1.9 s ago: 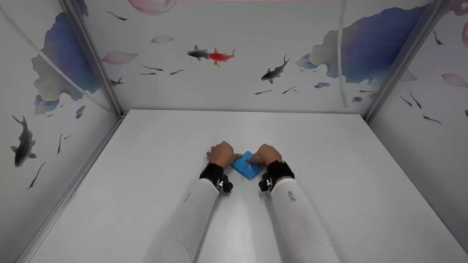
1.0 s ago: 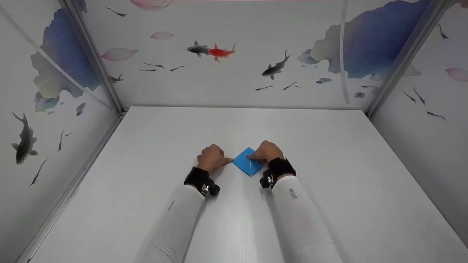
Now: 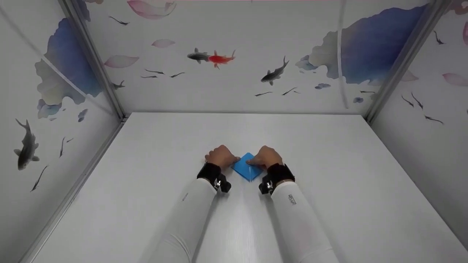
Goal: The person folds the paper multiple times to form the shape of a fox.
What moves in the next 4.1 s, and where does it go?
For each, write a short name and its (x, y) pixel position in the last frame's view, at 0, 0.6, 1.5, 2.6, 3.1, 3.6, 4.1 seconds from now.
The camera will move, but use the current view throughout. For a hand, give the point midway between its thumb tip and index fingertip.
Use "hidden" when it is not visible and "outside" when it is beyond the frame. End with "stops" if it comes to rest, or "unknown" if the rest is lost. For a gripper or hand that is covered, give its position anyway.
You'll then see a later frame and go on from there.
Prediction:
left hand: (237, 159) (245, 154) (236, 160) (230, 168) (237, 163) (237, 162) (241, 158)
right hand: (256, 165) (256, 165) (257, 165) (257, 163) (259, 164) (263, 165) (264, 157)

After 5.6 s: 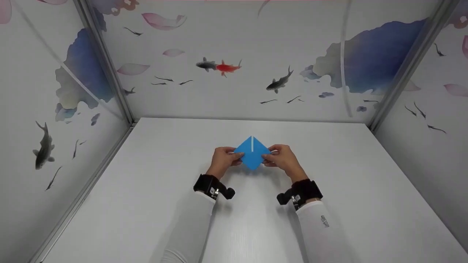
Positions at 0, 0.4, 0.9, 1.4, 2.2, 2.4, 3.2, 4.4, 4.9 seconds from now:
blue folded paper: (252, 153) (252, 164) (252, 165) (254, 165) (250, 164) (251, 163) (252, 164) (254, 165) (250, 163)
left hand: (244, 153) (245, 163) (246, 166) (253, 174) stops
right hand: (267, 155) (267, 166) (268, 166) (269, 165) (259, 176) (259, 175) (264, 173) (274, 164) (259, 174)

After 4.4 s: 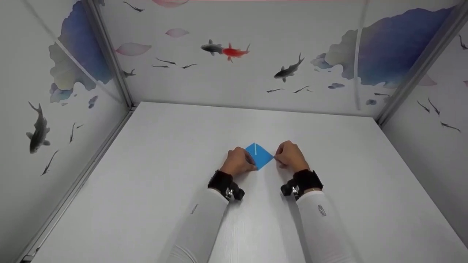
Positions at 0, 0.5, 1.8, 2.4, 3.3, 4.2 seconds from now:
left hand: (258, 167) (257, 166) (239, 153) (244, 153) (242, 155) unknown
right hand: (279, 156) (263, 165) stops

